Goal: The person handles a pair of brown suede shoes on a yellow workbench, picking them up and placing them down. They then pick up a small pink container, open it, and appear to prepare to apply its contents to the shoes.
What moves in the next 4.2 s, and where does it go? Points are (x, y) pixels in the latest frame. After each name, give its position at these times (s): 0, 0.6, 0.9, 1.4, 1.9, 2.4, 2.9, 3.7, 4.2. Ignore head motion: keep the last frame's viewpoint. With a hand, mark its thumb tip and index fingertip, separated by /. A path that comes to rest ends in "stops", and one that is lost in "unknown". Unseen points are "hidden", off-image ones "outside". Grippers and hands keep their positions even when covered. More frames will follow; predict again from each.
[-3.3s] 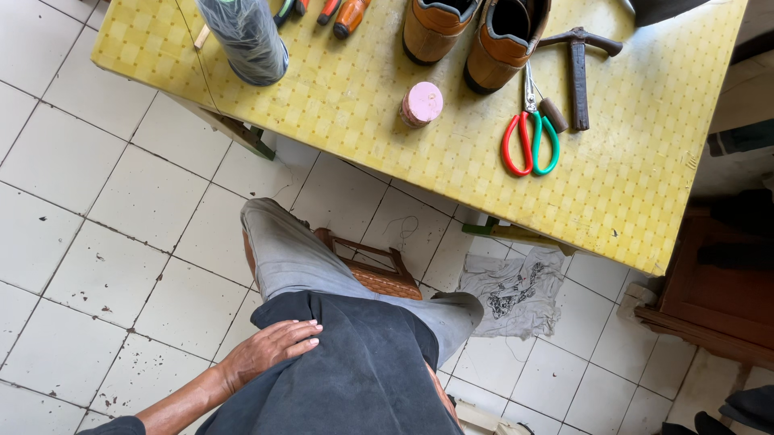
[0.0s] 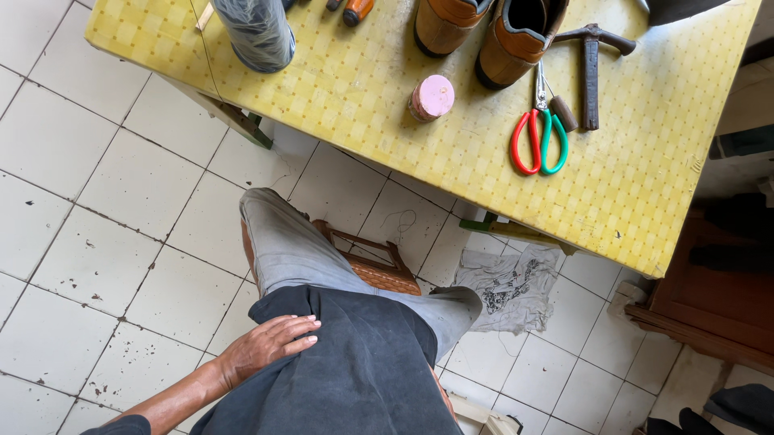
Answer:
left hand: (296, 349)/(320, 345) (260, 357)/(296, 314) (317, 422)/(362, 401) (390, 205)/(394, 182) (360, 79)/(350, 79) (351, 62)/(350, 66) (351, 61)/(351, 65) (346, 69)/(347, 70) (346, 71)/(348, 70)

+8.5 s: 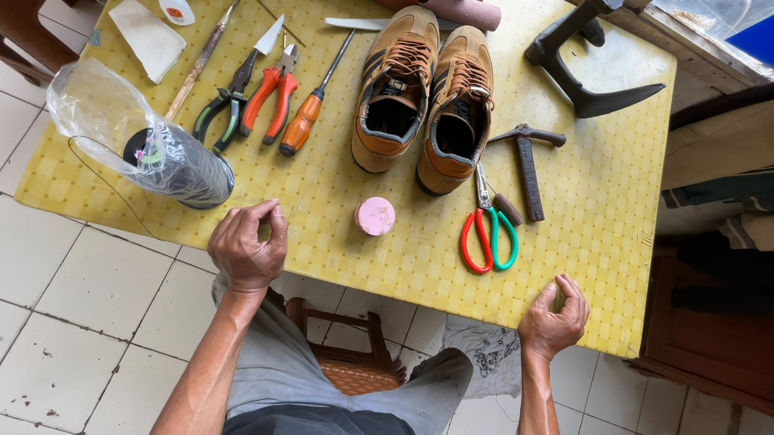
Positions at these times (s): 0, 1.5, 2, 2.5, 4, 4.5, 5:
right hand: (557, 294)/(558, 285) (555, 293)/(555, 286) (552, 290)/(550, 280) (545, 288)/(546, 280) (400, 345)/(403, 336) (334, 355)/(337, 342) (336, 354)/(338, 341)

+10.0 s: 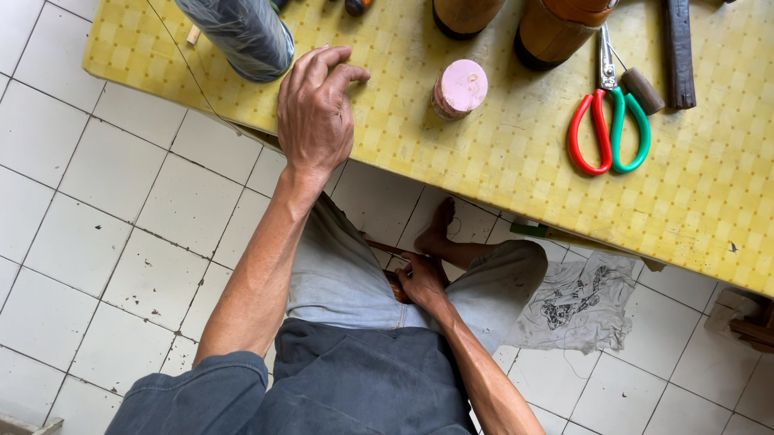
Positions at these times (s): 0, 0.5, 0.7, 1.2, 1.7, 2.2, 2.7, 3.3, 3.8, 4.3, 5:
left hand: (335, 97)/(364, 82) (334, 98)/(358, 94) (330, 93)/(356, 90) (339, 93)/(359, 90) (324, 91)/(352, 63) (330, 96)/(358, 90) (328, 86)/(358, 73) (332, 95)/(359, 90) (331, 98)/(361, 88) (325, 92)/(353, 68) (332, 99)/(360, 92)

